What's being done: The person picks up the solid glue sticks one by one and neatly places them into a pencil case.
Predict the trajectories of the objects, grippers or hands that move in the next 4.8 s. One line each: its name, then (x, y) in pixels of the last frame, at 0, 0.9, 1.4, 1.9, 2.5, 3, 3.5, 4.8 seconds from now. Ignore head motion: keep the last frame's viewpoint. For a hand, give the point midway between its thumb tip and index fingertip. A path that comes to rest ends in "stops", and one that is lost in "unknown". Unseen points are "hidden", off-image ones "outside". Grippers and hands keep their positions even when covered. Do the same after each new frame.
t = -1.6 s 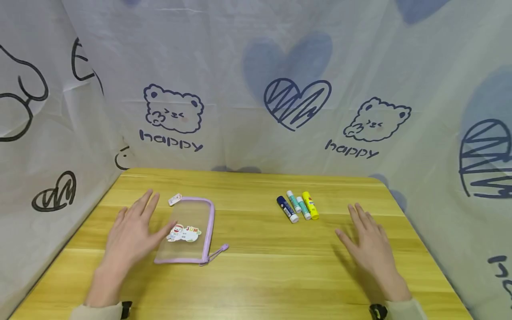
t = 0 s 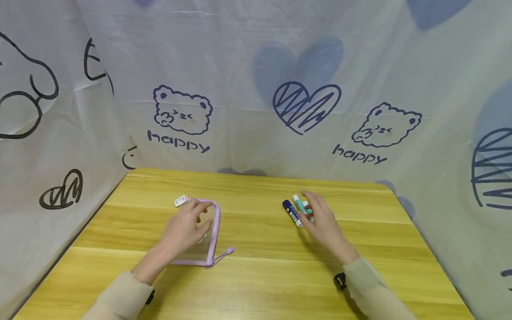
clear pencil case with purple zipper: (194, 234) (194, 234) (195, 232) (194, 232) (194, 231) (194, 230) (198, 225) (216, 217)
dark blue glue stick: (292, 213) (292, 213) (289, 213) (289, 214) (288, 214) (284, 212) (269, 212) (237, 206)
left hand: (213, 210) (217, 219) (217, 220) (218, 224) (216, 221) (214, 220) (208, 219) (214, 203)
right hand: (296, 200) (286, 202) (284, 206) (283, 208) (283, 207) (280, 204) (269, 200) (241, 198)

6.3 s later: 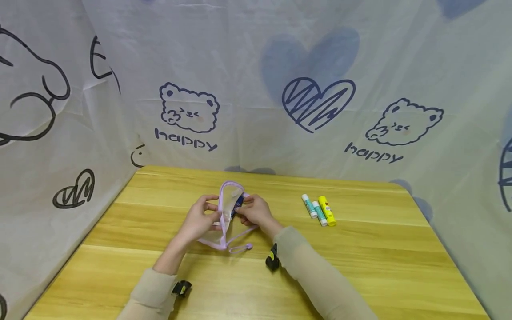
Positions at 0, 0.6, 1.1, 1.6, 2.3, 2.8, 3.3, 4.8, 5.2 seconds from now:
right hand: (239, 203) (236, 205) (237, 205) (241, 203) (260, 194) (281, 187) (298, 188) (299, 204) (297, 205)

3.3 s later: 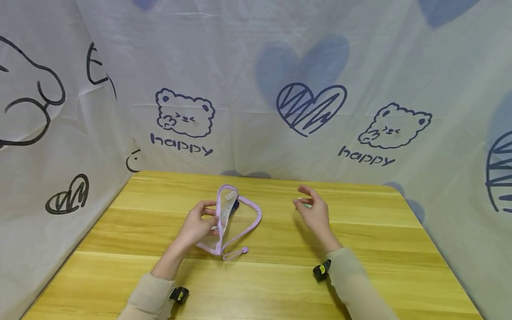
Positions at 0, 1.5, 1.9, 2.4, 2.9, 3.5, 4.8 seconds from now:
teal and white glue stick: hidden (300, 213) (299, 213) (297, 212) (295, 208) (284, 205) (246, 208)
right hand: (293, 191) (295, 207) (293, 208) (290, 207) (288, 202) (282, 196) (249, 199)

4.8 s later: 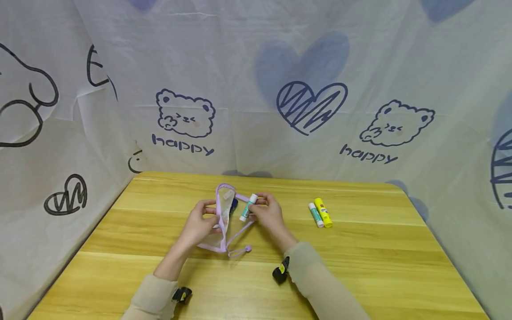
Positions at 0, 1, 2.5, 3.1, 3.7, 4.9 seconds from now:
teal and white glue stick: (248, 208) (235, 212) stops
right hand: (251, 199) (238, 205) (235, 208) (238, 206) (243, 200) (276, 187)

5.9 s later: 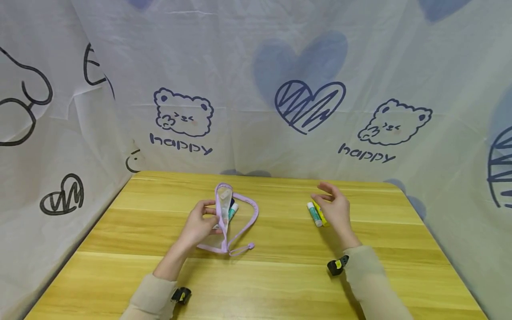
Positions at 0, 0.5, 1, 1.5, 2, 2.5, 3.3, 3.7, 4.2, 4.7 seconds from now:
yellow glue stick: (321, 212) (321, 212) (321, 212) (323, 211) (324, 210) (322, 205) (307, 197) (296, 197) (279, 200) (264, 205)
right hand: (312, 187) (320, 192) (316, 200) (316, 203) (317, 202) (316, 196) (306, 189) (296, 189) (280, 192) (266, 197)

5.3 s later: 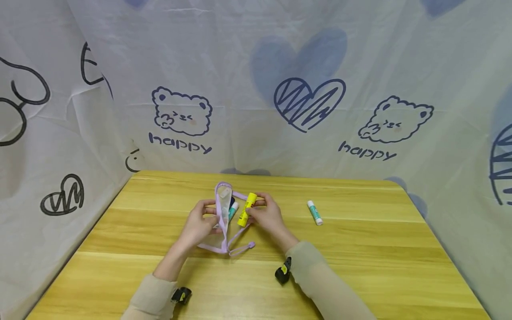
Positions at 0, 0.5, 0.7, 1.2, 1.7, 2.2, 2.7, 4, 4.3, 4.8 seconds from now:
yellow glue stick: (247, 210) (240, 212) (238, 214) (237, 215) stops
right hand: (249, 200) (243, 203) (242, 204) (240, 207) (238, 207) (237, 208) (239, 205) (258, 189) (270, 184) (286, 184)

